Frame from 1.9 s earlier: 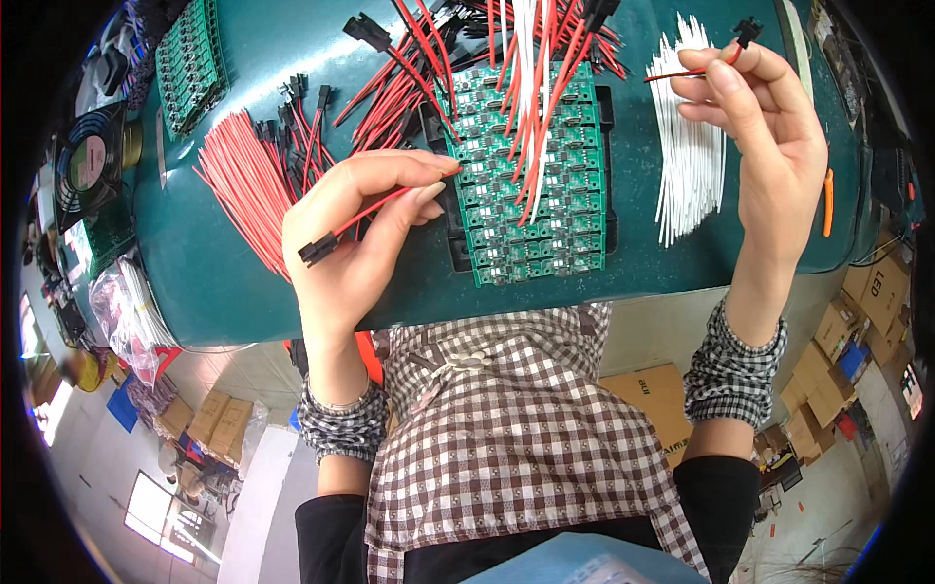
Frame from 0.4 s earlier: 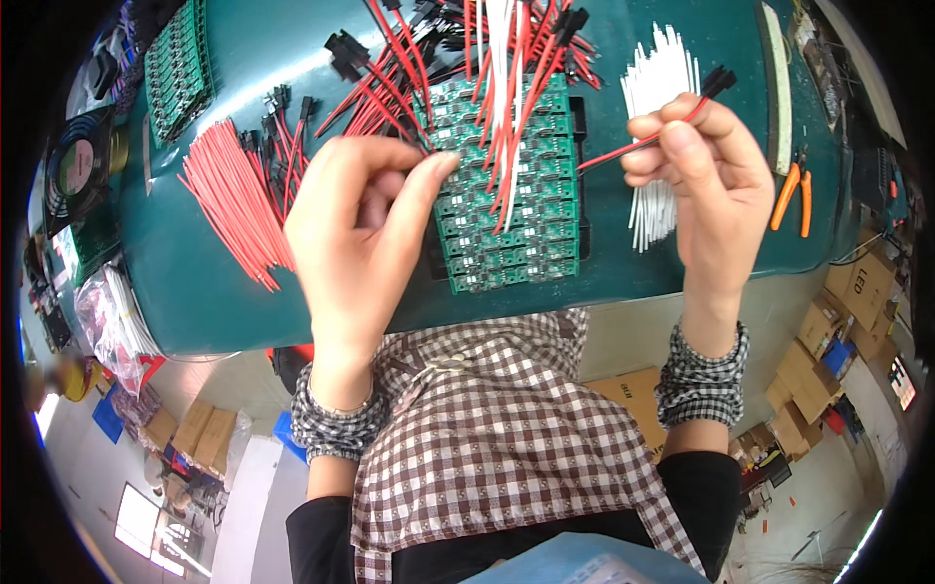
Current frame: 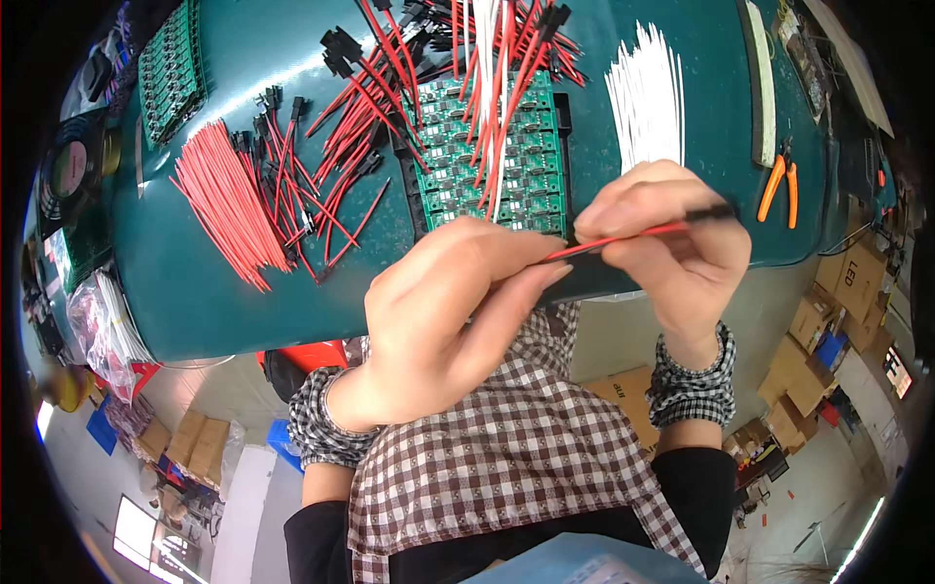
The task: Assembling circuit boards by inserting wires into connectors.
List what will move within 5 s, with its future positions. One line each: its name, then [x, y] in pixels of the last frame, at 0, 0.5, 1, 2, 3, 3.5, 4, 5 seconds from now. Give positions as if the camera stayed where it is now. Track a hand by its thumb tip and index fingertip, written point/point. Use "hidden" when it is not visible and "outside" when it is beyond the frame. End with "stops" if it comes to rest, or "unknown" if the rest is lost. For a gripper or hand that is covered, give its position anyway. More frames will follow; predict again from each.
red-black wire with black plug: [637, 234] [609, 163] [562, 145] [555, 133] [490, 84] [483, 89] [478, 90] hidden
left hand: [543, 278]/[546, 248] [464, 251]/[467, 212] [306, 142]/[303, 126] [316, 132]/[311, 116] [324, 105]/[310, 101] [337, 95]/[330, 80] [335, 94]/[323, 88] [295, 80]/[293, 69]
right hand: [615, 234]/[621, 208] [567, 188]/[557, 179] [534, 159]/[539, 150] [515, 156]/[530, 145] [503, 149]/[506, 128] [496, 157]/[498, 135] [496, 155]/[501, 141] outside

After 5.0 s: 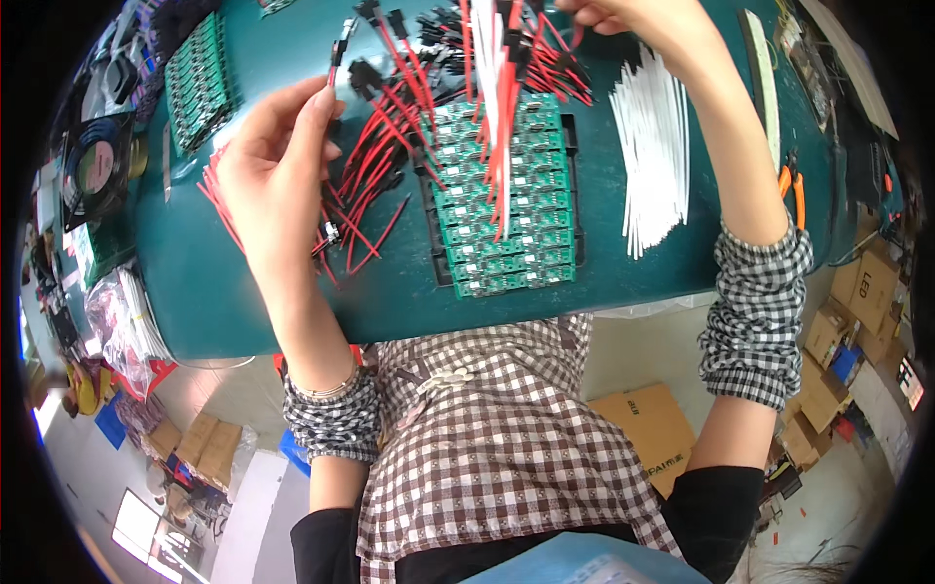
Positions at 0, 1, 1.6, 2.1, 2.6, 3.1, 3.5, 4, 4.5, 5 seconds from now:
red-black wire with black plug: [330, 88] [326, 249] [357, 222] [372, 189] [375, 187] [370, 194] [369, 197] [370, 193] [416, 192] [401, 160]
red-black wire with black plug: [574, 35] [738, 240] [608, 252] [600, 239] [601, 238] [600, 239] [599, 240] [599, 239] [599, 239] [615, 238]
left hand: [324, 96]/[321, 86] [320, 250]/[309, 221] [420, 242]/[418, 235] [416, 208]/[415, 203] [422, 206]/[418, 202] [421, 209]/[415, 210] [422, 210]/[416, 211] [425, 206]/[419, 212] [443, 207]/[428, 212] [442, 197]/[426, 197]
right hand: outside [659, 182]/[618, 162] [528, 249]/[519, 227] [529, 234]/[522, 222] [529, 231]/[523, 222] [528, 232]/[522, 223] [529, 234]/[523, 225] [527, 232]/[522, 226] [527, 233]/[521, 224] [561, 214]/[546, 253]

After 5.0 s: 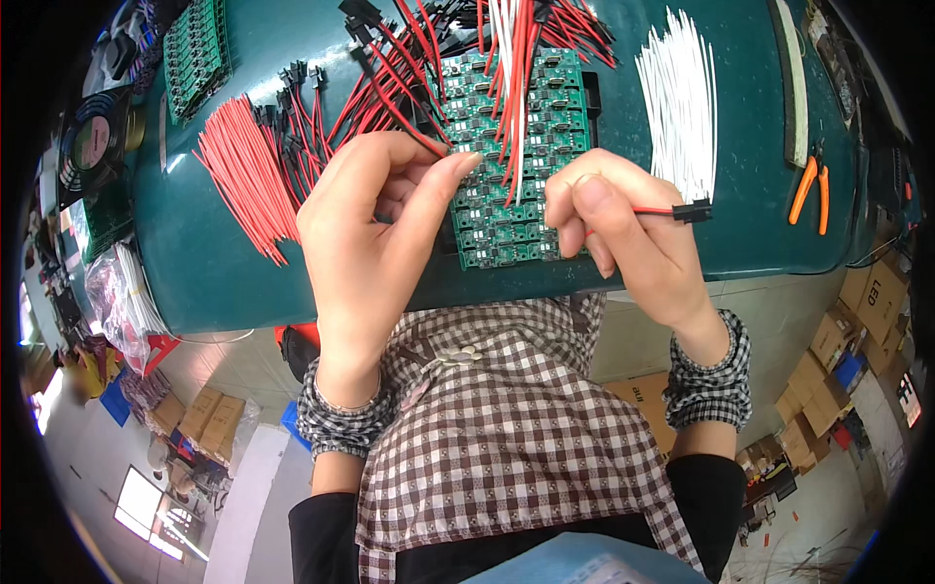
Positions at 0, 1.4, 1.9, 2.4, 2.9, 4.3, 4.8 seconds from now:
red-black wire with black plug: [637, 210] [643, 201] [629, 157] [609, 147] [611, 140] [555, 90] [555, 90]
left hand: [447, 160]/[430, 159] [553, 267]/[557, 249] [380, 152]/[376, 129] [351, 104]/[345, 90] [370, 73]/[360, 70] [346, 34]/[338, 36] [317, 99]/[303, 71]
right hand: [579, 180]/[560, 223] [612, 222]/[588, 203] [595, 169]/[578, 155] [573, 163]/[566, 157] [568, 154]/[559, 134] outside outside

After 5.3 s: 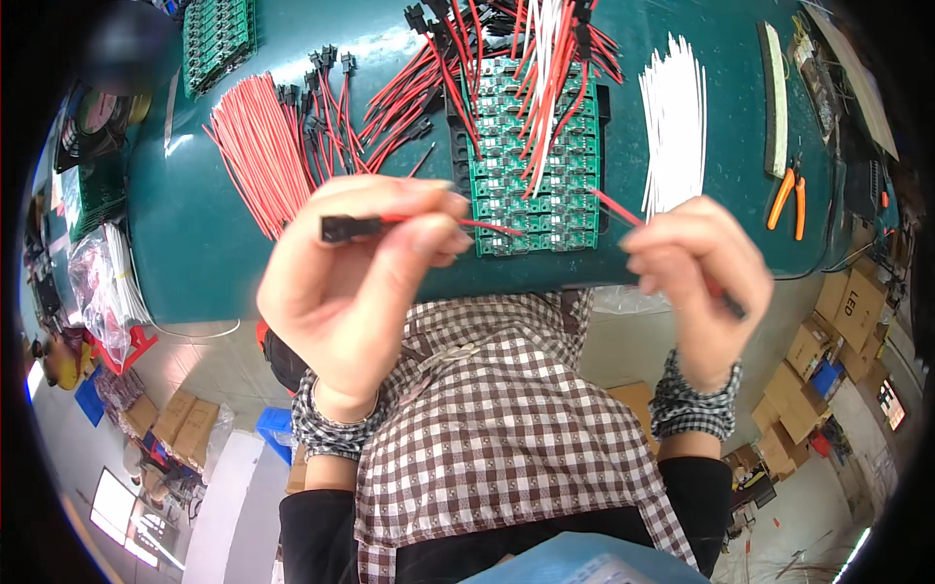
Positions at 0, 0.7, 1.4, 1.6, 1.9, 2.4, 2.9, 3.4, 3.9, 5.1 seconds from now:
red-black wire with black plug: [416, 220] [400, 198] [410, 174] [410, 176] [411, 175] [425, 167] [493, 98] hidden hidden hidden
red-black wire with black plug: [650, 231] [615, 239] [617, 224] [616, 226] [617, 226] [617, 228] [613, 222] [721, 235] [788, 274] [789, 249]
black bag: [282, 358] [282, 358] [282, 358] [282, 358] [282, 358] [282, 358] [282, 358] [282, 358] [288, 336] [306, 361]
left hand: [428, 223]/[417, 188] [443, 201]/[446, 180] [439, 180]/[444, 159] [439, 184]/[440, 161] [442, 184]/[442, 167] [453, 180]/[447, 171] [492, 157]/[473, 152] [298, 297]/[289, 297] [325, 276]/[314, 274] [337, 354]/[338, 342]
right hand: [652, 261]/[655, 219] [568, 236]/[579, 223] [578, 220]/[582, 213] [577, 222]/[581, 214] [577, 223]/[581, 214] [578, 226]/[582, 216] [574, 217]/[578, 211] [707, 223]/[693, 215] [806, 266]/[792, 243] [803, 236]/[786, 220]

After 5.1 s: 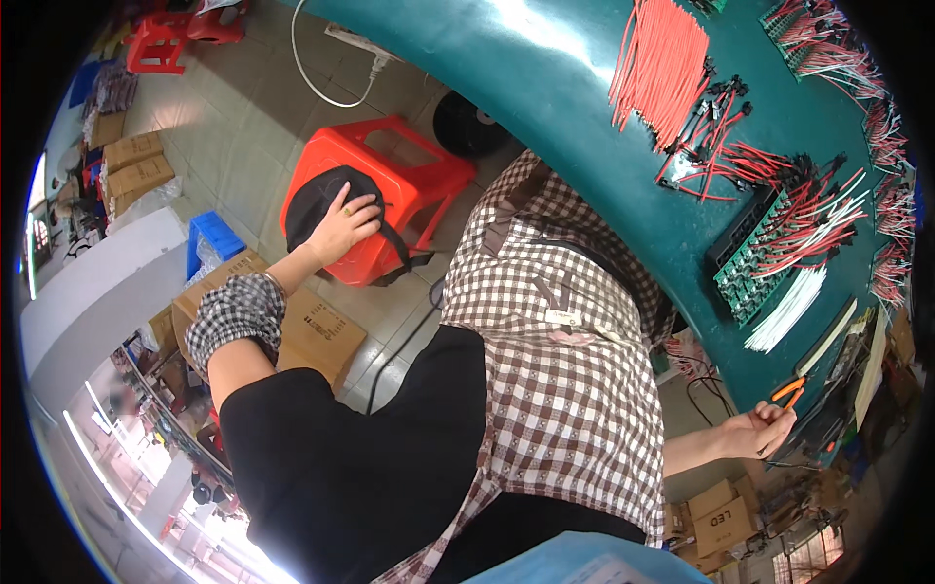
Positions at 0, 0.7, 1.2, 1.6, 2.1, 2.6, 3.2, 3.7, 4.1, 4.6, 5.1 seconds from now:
red-black wire with black plug: [779, 423] [768, 429] [769, 430] [764, 435] [766, 410] [763, 399] [774, 389] [788, 386] [787, 384] [775, 397] [763, 368]
red plastic stool: [386, 190] [386, 190] [386, 190] [383, 177] [376, 178] [364, 185] [391, 186] stops
black cable: [397, 350] [424, 286] [413, 349] [413, 349] hidden hidden [399, 339] [386, 357] [421, 326] hidden hidden
left hand: [360, 228]/[371, 219] [431, 333]/[428, 322] [445, 211]/[429, 195] [418, 231]/[421, 190] [429, 216]/[435, 193] [386, 252]/[396, 233] [433, 285]/[426, 288] [402, 314]/[397, 322] [399, 363]/[393, 358] [395, 286]/[376, 282] [727, 343]/[739, 332]
right hand: [793, 421]/[788, 406] [783, 428]/[780, 413] [782, 427]/[778, 414] [779, 434]/[775, 421] [768, 414]/[766, 403] [758, 399]/[768, 387] [776, 399]/[777, 383] [796, 392]/[797, 373] [790, 390]/[792, 373] [783, 411]/[783, 380] [765, 364]/[752, 347]

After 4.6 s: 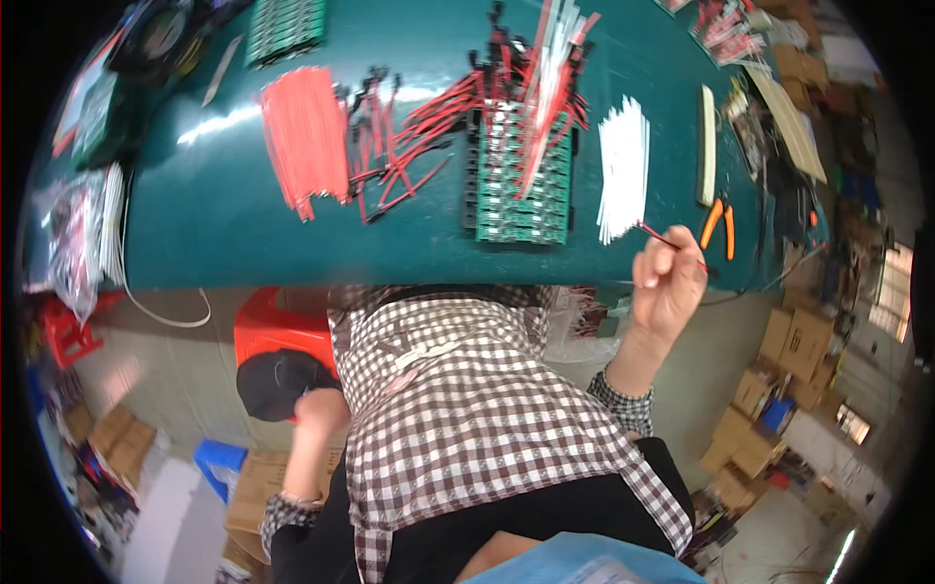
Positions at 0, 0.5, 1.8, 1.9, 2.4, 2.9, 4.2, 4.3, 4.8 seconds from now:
red-black wire with black plug: [672, 245] [619, 241] [579, 181] [580, 181] [575, 176] [576, 182] [540, 142] stops
small bunch of red wires: hidden hidden hidden hidden hidden hidden [270, 151] [261, 153] [238, 158]
left hand: [342, 407]/[330, 413] [542, 264]/[546, 244] [476, 233]/[478, 211] [475, 233]/[478, 212] [466, 226]/[467, 207] [467, 226]/[467, 206] [278, 157]/[265, 178] [265, 164]/[258, 181] [244, 177]/[242, 179]
right hand: [692, 249]/[665, 223] [596, 245]/[571, 243] [554, 199]/[547, 191] [553, 201]/[547, 194] [549, 198]/[543, 196] [550, 198]/[548, 189] [627, 168]/[644, 179] [627, 168]/[637, 181] [643, 167]/[634, 166]

